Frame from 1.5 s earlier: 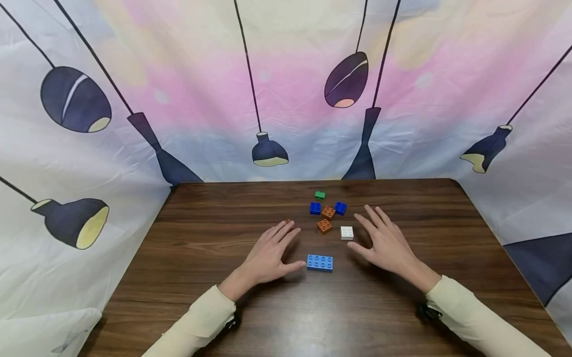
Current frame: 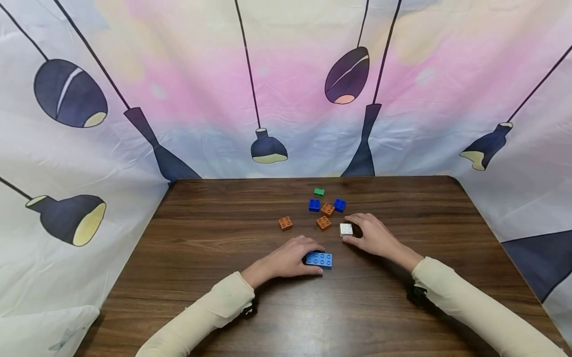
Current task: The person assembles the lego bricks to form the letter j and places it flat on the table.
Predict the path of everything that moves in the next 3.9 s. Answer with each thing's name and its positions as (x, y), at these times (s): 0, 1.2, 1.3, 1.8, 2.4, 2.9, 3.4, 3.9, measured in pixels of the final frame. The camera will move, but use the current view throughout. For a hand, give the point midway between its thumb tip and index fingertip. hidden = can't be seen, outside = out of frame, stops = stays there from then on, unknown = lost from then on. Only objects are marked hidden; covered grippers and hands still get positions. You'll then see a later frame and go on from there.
long light blue brick: (319, 260) (316, 250) stops
white square brick: (346, 229) (346, 230) (346, 230) (346, 228) (337, 234) (331, 242) stops
left hand: (318, 261) (314, 252) stops
right hand: (338, 228) (338, 230) (338, 230) (338, 228) (328, 235) (321, 243) stops

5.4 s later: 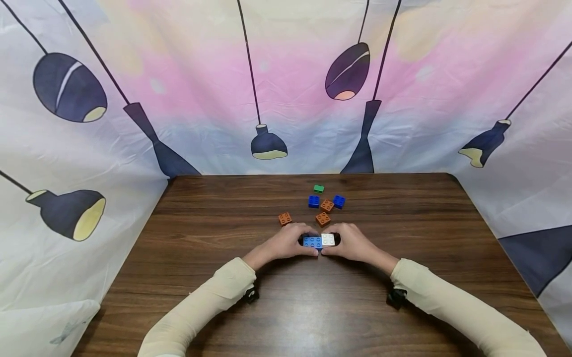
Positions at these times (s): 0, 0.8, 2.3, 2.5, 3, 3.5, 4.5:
orange square brick: (284, 218) (284, 218) (287, 219) (290, 221) (302, 236) (303, 240) (304, 240)
left hand: (312, 243) (285, 218) (284, 221) (287, 224) (299, 238) (301, 242) (301, 242)

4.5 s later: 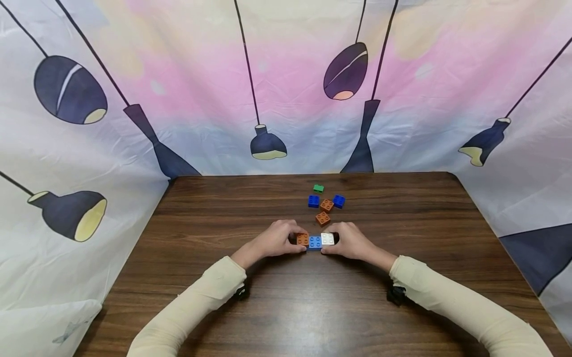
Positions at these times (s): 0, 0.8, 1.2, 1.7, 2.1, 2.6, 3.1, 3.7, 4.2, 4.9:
orange square brick: (323, 218) (323, 218) (323, 218) (323, 218) (323, 217) (322, 217) (327, 214) (329, 215) (329, 224) (328, 233)
left hand: (300, 242) (311, 244) (318, 243) stops
right hand: (314, 245) (319, 240) (326, 219) (318, 217) (315, 218) (315, 218) (318, 215) (320, 217) (319, 225) (318, 235)

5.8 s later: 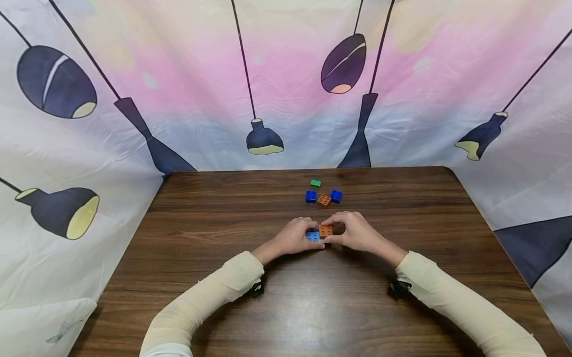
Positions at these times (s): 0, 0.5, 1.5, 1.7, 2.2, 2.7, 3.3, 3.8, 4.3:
right hand: (316, 233) (315, 234) (325, 217) (329, 207) (330, 195) stops

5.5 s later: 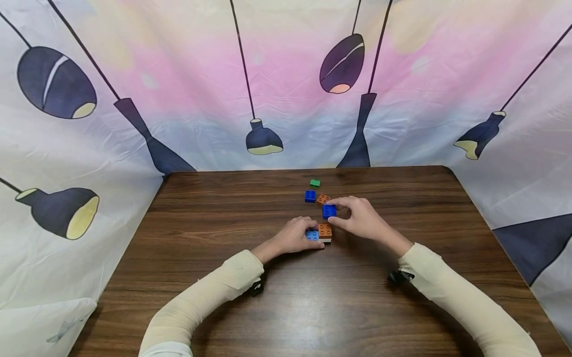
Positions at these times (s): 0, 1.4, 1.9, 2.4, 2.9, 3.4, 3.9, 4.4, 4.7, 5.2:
dark blue square brick: (329, 211) (325, 225) stops
right hand: (320, 212) (316, 226) (316, 227) (316, 227) (316, 228) (316, 228) (316, 228) (321, 217) (324, 205) (320, 197)

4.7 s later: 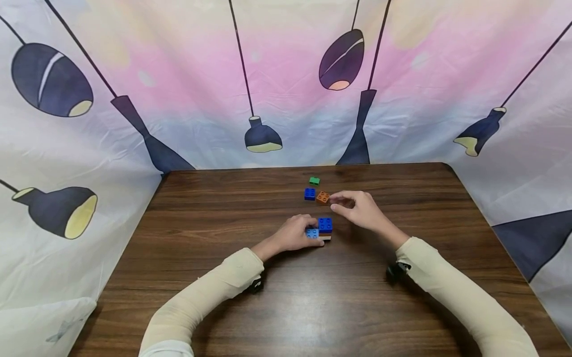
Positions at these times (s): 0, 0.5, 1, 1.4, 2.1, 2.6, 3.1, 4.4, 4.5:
orange square brick: (323, 197) (323, 197) (323, 197) (323, 196) (325, 196) (328, 192) (329, 194) (326, 208) (327, 211)

